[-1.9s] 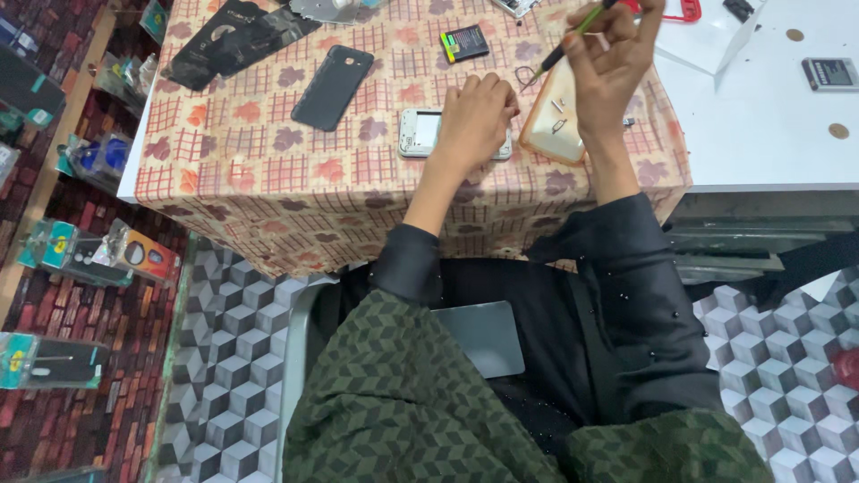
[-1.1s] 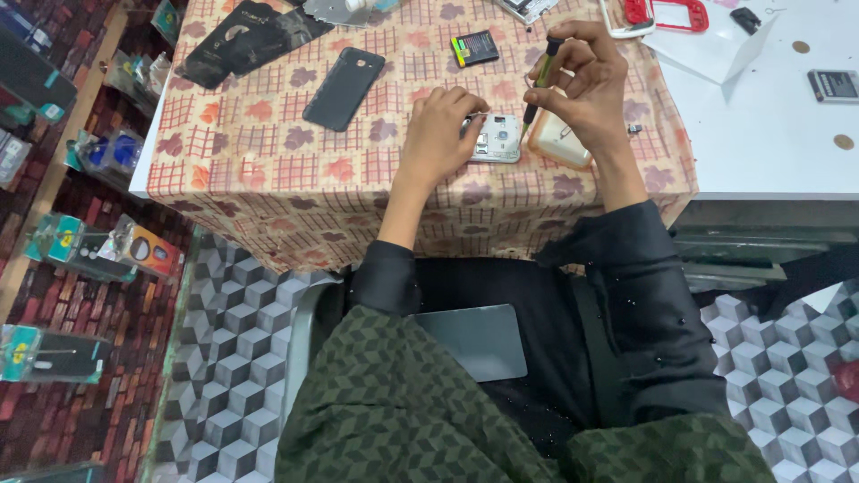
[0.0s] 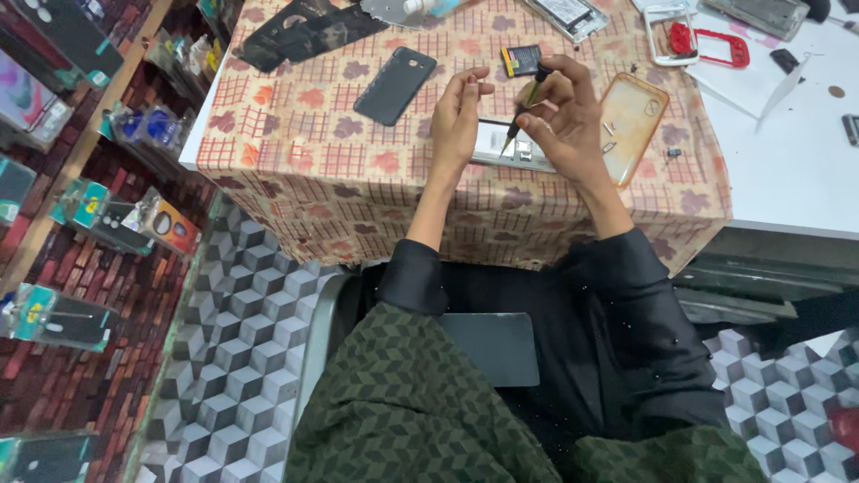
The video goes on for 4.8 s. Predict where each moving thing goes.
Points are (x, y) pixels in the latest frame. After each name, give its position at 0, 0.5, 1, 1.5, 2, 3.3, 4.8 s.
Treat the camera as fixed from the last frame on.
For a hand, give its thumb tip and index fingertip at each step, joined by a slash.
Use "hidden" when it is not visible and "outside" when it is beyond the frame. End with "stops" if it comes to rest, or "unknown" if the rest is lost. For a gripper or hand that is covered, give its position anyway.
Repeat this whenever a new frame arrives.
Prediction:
black and yellow-green screwdriver: (525, 107) (518, 60) (488, 75) (483, 83) (476, 90) stops
dark gray tablet: (483, 350) (483, 350) (483, 350) (483, 350) (483, 350) (483, 350) (472, 381)
left hand: (472, 71)/(489, 63) (440, 60)/(476, 50) (436, 58)/(468, 49) (441, 83)/(467, 74) (442, 101)/(461, 91) (437, 119)/(454, 100) (518, 417)/(525, 359)
right hand: (516, 120)/(545, 61) (500, 74)/(550, 13) (477, 87)/(509, 33) (474, 98)/(506, 45) (465, 106)/(494, 53) (467, 124)/(490, 59) (462, 118)/(488, 56)

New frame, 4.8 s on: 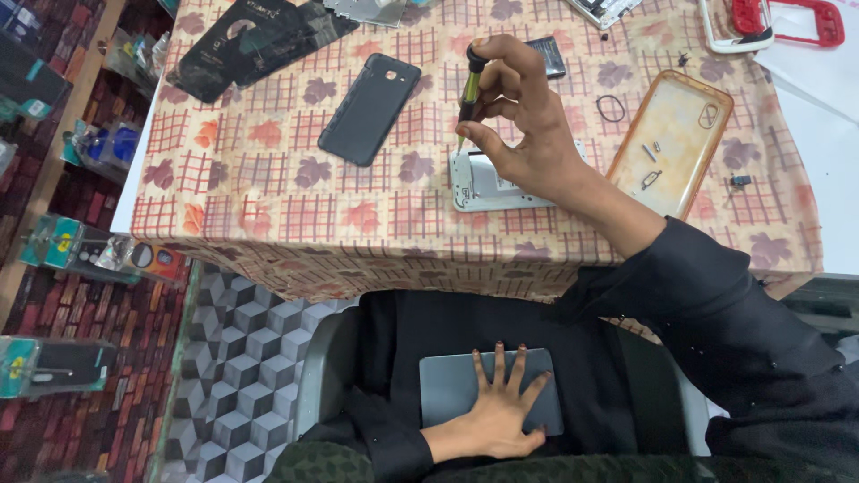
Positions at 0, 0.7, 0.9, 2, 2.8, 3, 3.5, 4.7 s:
white phone with open back: (511, 184) (511, 184) (511, 184) (511, 184) (511, 184) (511, 184) (501, 155) (502, 152)
dark gray tablet: (490, 396) (496, 387) (495, 388) (484, 391) (472, 401) (473, 400) (475, 399) (473, 392)
left hand: (541, 435)/(546, 372) (545, 430)/(555, 372) (548, 428)/(562, 381) (522, 409)/(517, 400) (447, 456)/(511, 399) (455, 455)/(517, 395) (453, 458)/(516, 398) (446, 449)/(512, 393)
right hand: (460, 129)/(488, 56) (474, 125)/(499, 56) (477, 124)/(502, 56) (477, 123)/(501, 54) (475, 125)/(492, 55) (466, 122)/(491, 50) (460, 132)/(482, 60) (462, 124)/(476, 58)

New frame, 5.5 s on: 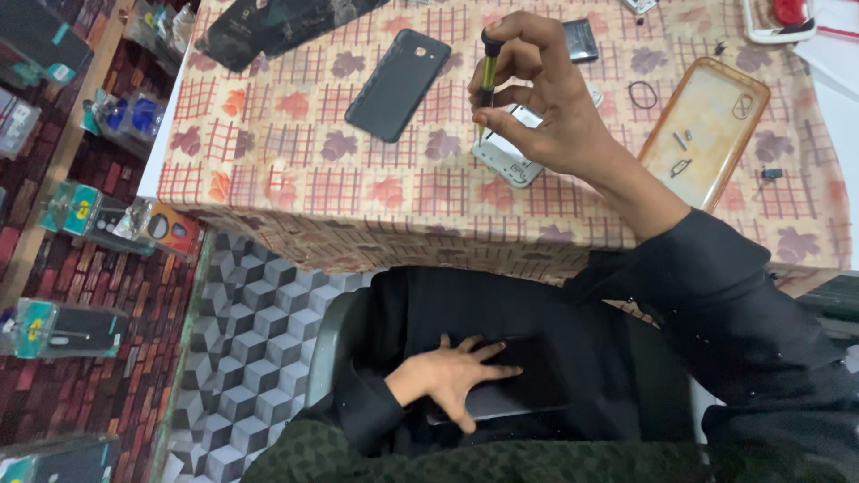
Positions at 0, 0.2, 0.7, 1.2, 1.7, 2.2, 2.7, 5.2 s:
black and yellow-green screwdriver: (486, 87) (490, 80) (492, 94) (499, 92) (499, 101) (502, 82) (500, 79) hidden
dark gray tablet: (494, 382) (499, 370) (509, 342) (512, 341) (512, 339) (509, 356) (490, 379) (489, 379)
left hand: (458, 430)/(517, 373) (462, 412)/(510, 362) (478, 352)/(508, 337) (481, 350)/(512, 335) (483, 349)/(514, 334) (480, 386)/(517, 350) (458, 418)/(516, 363) (580, 163)/(600, 133)
right hand: (478, 117)/(500, 48) (487, 108)/(505, 42) (495, 104)/(494, 92) (503, 100)/(502, 82) (513, 100)/(513, 103) (497, 105)/(506, 70) (494, 107)/(512, 45) unknown

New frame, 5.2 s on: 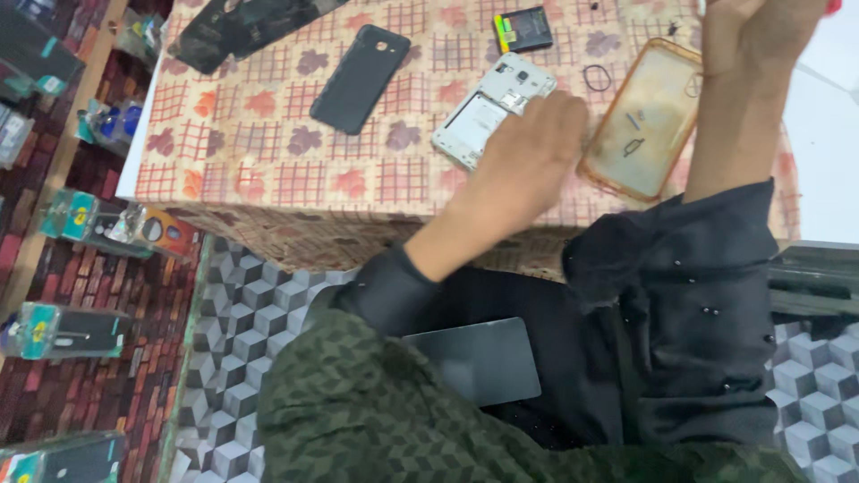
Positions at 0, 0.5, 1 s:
left hand: (554, 150)/(570, 119) (595, 157)/(614, 128) (519, 161)/(494, 90)

